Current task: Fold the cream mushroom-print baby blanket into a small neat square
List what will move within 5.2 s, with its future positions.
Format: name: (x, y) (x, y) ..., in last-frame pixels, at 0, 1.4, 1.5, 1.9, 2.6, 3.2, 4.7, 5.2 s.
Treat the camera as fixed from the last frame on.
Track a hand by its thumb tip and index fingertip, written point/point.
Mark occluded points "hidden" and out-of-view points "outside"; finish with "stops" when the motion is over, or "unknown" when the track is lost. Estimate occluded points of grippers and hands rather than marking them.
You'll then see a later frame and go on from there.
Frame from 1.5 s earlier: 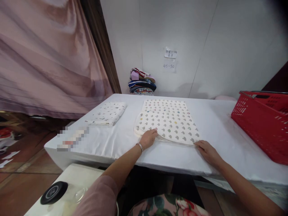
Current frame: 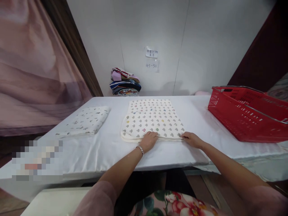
left hand: (156, 138)/(157, 139) (162, 137)/(163, 138) (162, 137)/(163, 138) (163, 138)/(164, 138) (128, 140)/(131, 137) (125, 135)/(124, 137) unknown
right hand: (184, 139)/(180, 139) (175, 140)/(172, 138) (172, 139)/(169, 138) (172, 139)/(167, 137) (170, 141)/(167, 141) (148, 141)/(144, 141) (127, 110)/(130, 108) (127, 106)/(130, 104)

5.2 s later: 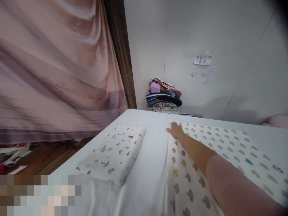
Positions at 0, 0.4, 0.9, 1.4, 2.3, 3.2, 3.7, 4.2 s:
cream mushroom-print baby blanket: (218, 162) (226, 179) (244, 203) outside outside outside outside outside
right hand: (167, 128)/(170, 124) (172, 161)/(171, 149) outside unknown

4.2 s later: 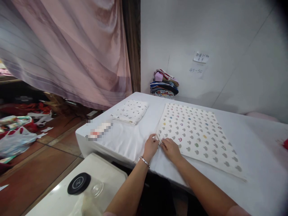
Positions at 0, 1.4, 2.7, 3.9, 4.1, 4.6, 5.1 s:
left hand: (157, 141)/(156, 136) (157, 143)/(155, 135) (158, 137)/(154, 133) (161, 141)/(158, 133) (161, 143)/(156, 135) (189, 159)/(188, 157) (188, 153)/(189, 154)
right hand: (162, 144)/(161, 145) (164, 142)/(160, 140) (258, 178)/(252, 178) (246, 172)/(251, 176) (248, 174)/(252, 177) (211, 166)/(207, 165) (211, 162)/(206, 162)

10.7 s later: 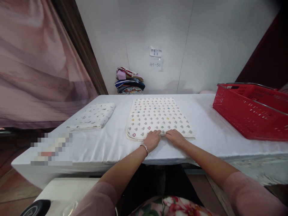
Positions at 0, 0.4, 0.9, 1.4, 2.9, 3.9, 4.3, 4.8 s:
left hand: (160, 138)/(159, 140) (159, 137)/(161, 137) (161, 141)/(161, 140) (161, 140)/(161, 142) (159, 139)/(161, 139) (161, 142)/(162, 143) (162, 143)/(162, 144) (147, 142)/(151, 140)
right hand: (167, 137)/(166, 138) (167, 140)/(165, 136) (169, 138)/(169, 140) (170, 139)/(169, 140) (197, 136)/(195, 137) (197, 138)/(198, 139) (178, 139)/(176, 132) (176, 145)/(174, 136)

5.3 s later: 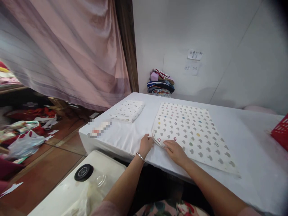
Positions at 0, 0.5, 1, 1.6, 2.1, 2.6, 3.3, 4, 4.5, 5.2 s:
cream mushroom-print baby blanket: (189, 131) (188, 130) (186, 129) (185, 129) (185, 129) (186, 130) (184, 129) (181, 131) stops
left hand: (152, 138)/(150, 134) (156, 132)/(155, 138) (151, 137)/(150, 140) (151, 137)/(150, 140) (153, 133)/(151, 137) (153, 134)/(151, 136) (153, 132)/(149, 133) (153, 122)/(152, 126) (155, 119)/(154, 121) (154, 119)/(153, 122)
right hand: (166, 147)/(162, 144) (159, 142)/(155, 139) (158, 144)/(153, 143) (186, 151)/(180, 148) (232, 163)/(236, 159) (229, 164)/(232, 158) (210, 150)/(209, 142) (214, 123)/(211, 125) (212, 120)/(211, 121) (210, 118)/(210, 119)

